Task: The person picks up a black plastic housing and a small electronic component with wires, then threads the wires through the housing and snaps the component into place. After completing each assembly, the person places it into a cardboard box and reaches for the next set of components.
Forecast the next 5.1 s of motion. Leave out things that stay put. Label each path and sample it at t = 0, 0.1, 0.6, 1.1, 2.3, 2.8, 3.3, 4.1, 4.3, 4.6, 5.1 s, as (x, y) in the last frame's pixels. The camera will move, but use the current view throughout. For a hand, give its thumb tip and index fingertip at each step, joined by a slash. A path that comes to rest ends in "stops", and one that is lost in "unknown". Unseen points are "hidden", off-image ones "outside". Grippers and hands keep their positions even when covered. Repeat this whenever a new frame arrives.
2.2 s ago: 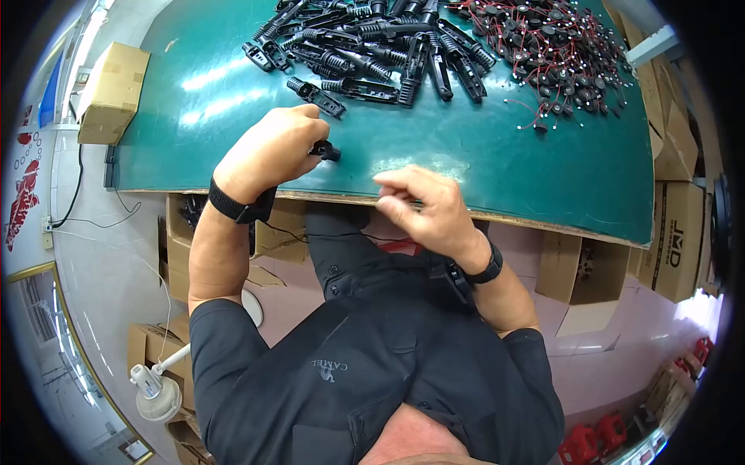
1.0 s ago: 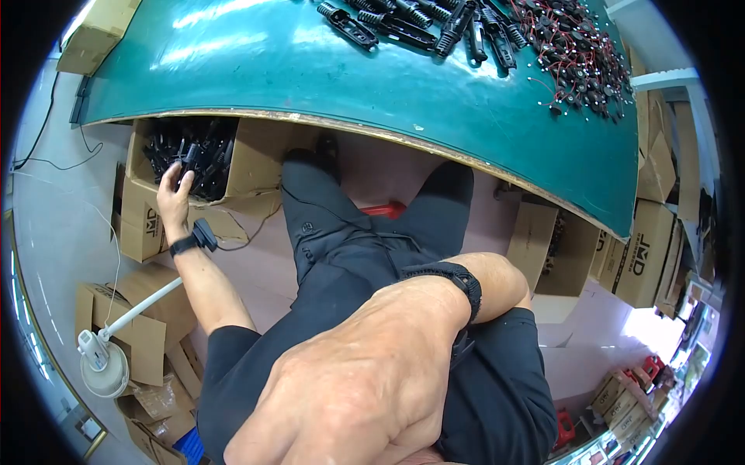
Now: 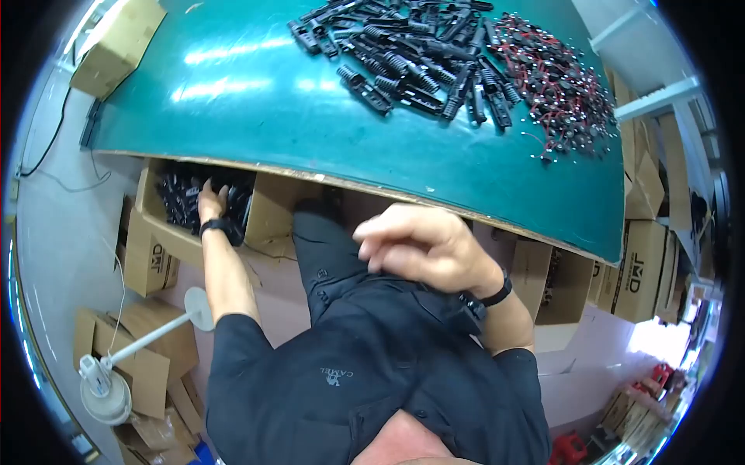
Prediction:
black plastic housing: (365, 91) (365, 91) (359, 94) (355, 120) (371, 144) (373, 145) (383, 152) (361, 162) (360, 168) stops
round black component with red wires: (546, 157) (546, 157) (546, 157) (546, 157) (514, 166) (512, 174) (483, 161) (444, 164) (440, 167) (438, 167) (430, 165)
left hand: (225, 186)/(211, 178) (217, 184)/(202, 177) (283, 153)/(273, 139) (372, 148)/(356, 133) (370, 161)/(362, 153) (376, 159)/(370, 135) (388, 166)/(388, 142) (382, 169)/(362, 147) (384, 172)/(360, 150) stops
right hand: (386, 265)/(360, 247) (414, 199)/(400, 178) (374, 135)/(370, 118) (532, 157)/(540, 149) (516, 168)/(516, 159) (506, 176)/(511, 164) (477, 166)/(485, 151) (442, 181)/(456, 166) (439, 184)/(451, 171) (440, 188)/(449, 171) (431, 190)/(438, 170)

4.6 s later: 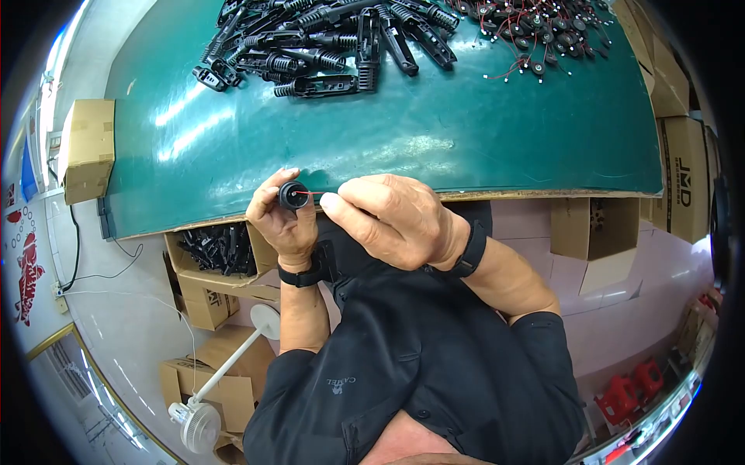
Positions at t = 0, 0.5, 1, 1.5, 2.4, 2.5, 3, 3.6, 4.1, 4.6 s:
black plastic housing: (293, 195) (296, 194) (312, 186) (326, 179) (336, 179) (336, 179) (321, 185) (241, 153) (232, 160) hidden
round black component with red wires: (322, 194) (318, 192) (335, 183) (344, 175) (353, 174) (354, 174) (342, 180) hidden hidden hidden
left hand: (312, 195)/(272, 192) (314, 195)/(273, 189) (318, 190)/(289, 178) (323, 194)/(306, 170) (328, 197)/(315, 170) (328, 197)/(316, 170) (317, 201)/(306, 173) (236, 165)/(235, 145) (229, 175)/(224, 153) (202, 250)/(197, 252)
right hand: (347, 209)/(330, 198) (342, 213)/(324, 198) (349, 185)/(339, 166) (357, 178)/(352, 157) (367, 173)/(359, 158) (368, 172)/(360, 159) (357, 175)/(349, 159) (361, 178)/(354, 160) (361, 179)/(354, 162) (364, 173)/(355, 163)

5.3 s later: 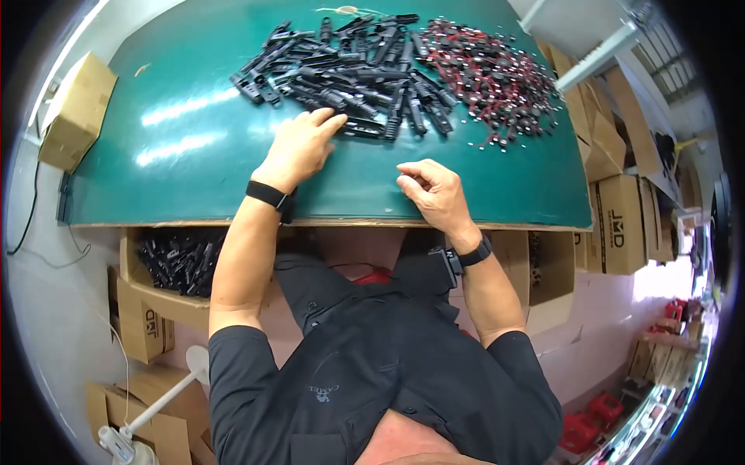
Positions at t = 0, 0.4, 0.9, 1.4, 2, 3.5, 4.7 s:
black plastic housing: (355, 128) (341, 164) (329, 178) (341, 169) stops
round black component with red wires: hidden (507, 144) (490, 155) (458, 161) (386, 187) stops
round black component with red wires: hidden (495, 136) (486, 149) (454, 157) (372, 184) (369, 190) (369, 194)
left hand: (333, 141)/(341, 121) (317, 175)/(329, 164) (320, 182)/(325, 168) (336, 181)/(338, 160) (370, 187)/(370, 168) (366, 198)/(367, 182) (365, 200)/(368, 184)
right hand: (404, 179)/(403, 169) (499, 142)/(506, 135) (486, 159)/(489, 156) (459, 164)/(459, 162) (379, 192)/(384, 181) stops

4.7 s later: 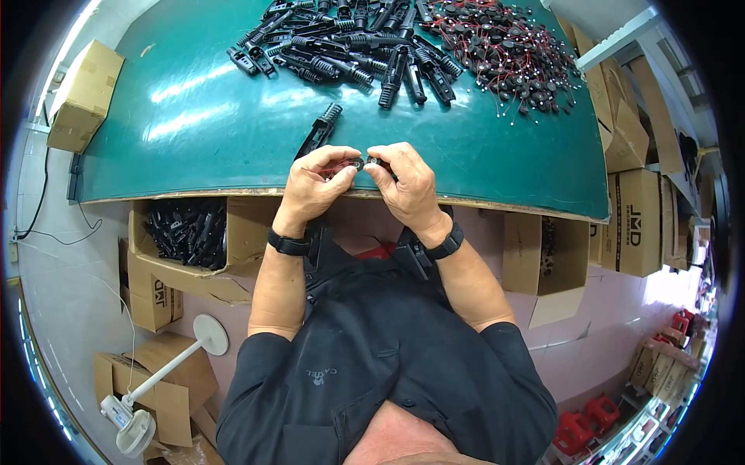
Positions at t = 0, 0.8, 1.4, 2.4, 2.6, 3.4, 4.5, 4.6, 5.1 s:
black plastic housing: (318, 131) (318, 131) (318, 131) (318, 131) (318, 131) (318, 131) (321, 131) (322, 134) (321, 154)
round black component with red wires: (374, 162) (376, 162) (387, 157) (385, 157) (384, 158) (367, 180) (406, 150) (412, 148) (413, 154)
round black component with red wires: (356, 164) (358, 167) (359, 169) (265, 134) stops
right hand: (366, 167)/(372, 152) (369, 166)/(374, 152) (378, 158)/(386, 145) (376, 159)/(383, 149) (374, 162)/(380, 151) (363, 182)/(362, 167) (395, 156)/(404, 144) (399, 154)/(409, 143) (397, 161)/(416, 143)

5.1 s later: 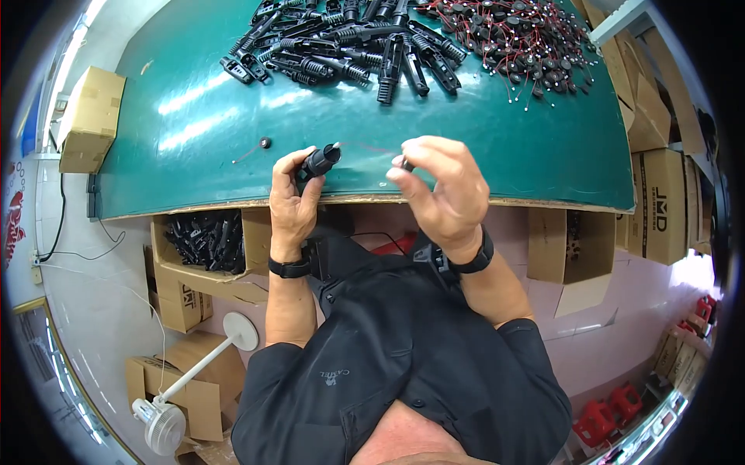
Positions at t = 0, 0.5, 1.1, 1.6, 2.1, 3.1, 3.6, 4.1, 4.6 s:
black plastic housing: (317, 164) (313, 175) (319, 174) (335, 170) (341, 170) (347, 174) (351, 173) (339, 178) (327, 147)
round black component with red wires: (406, 163) (363, 186) (358, 180) (384, 165) (383, 159) (382, 162) (385, 164) (376, 173) hidden
left hand: (322, 177)/(306, 153) (323, 182)/(302, 159) (324, 181)/(306, 158) (327, 185)/(317, 158) (332, 187)/(324, 160) (336, 190)/(332, 163) (337, 191)/(334, 162) (324, 194)/(327, 164) (316, 152)/(326, 134)
right hand: (390, 170)/(407, 151) (359, 204)/(368, 188) (356, 200)/(363, 181) (374, 176)/(381, 153) (386, 169)/(381, 150) (382, 168)/(381, 155) (382, 173)/(382, 154) (377, 177)/(376, 161) (382, 173)/(382, 153)

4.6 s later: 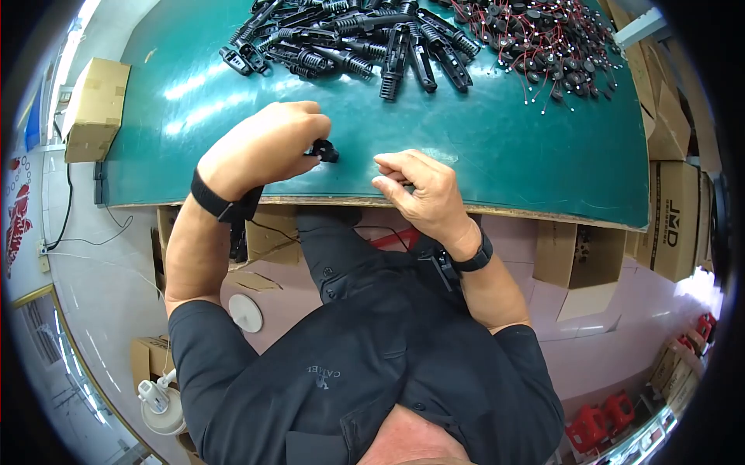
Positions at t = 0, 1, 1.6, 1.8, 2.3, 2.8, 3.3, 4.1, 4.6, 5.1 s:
black plastic housing: (393, 63) (393, 63) (393, 63) (393, 63) (377, 102) (331, 135) (312, 152) (343, 173) stops
round black component with red wires: (261, 140) (259, 141) (371, 170) (423, 155) (477, 146) (461, 147) (455, 147) (429, 140) (413, 148) (407, 153)
left hand: (311, 155)/(321, 135) (263, 146)/(258, 122) (361, 170)/(359, 142) (386, 138)/(379, 109) (365, 124)/(359, 87) (315, 157)/(313, 131) (317, 170)/(323, 145) (353, 185)/(338, 158) (355, 184)/(341, 157) unknown
right hand: (380, 178)/(380, 158) (369, 163)/(370, 147) (361, 170)/(354, 149) (412, 159)/(420, 138) (462, 150)/(476, 137) (447, 150)/(458, 138) (441, 151)/(453, 138) (418, 144)/(430, 131) (404, 154)/(414, 141) (399, 158)/(406, 146)

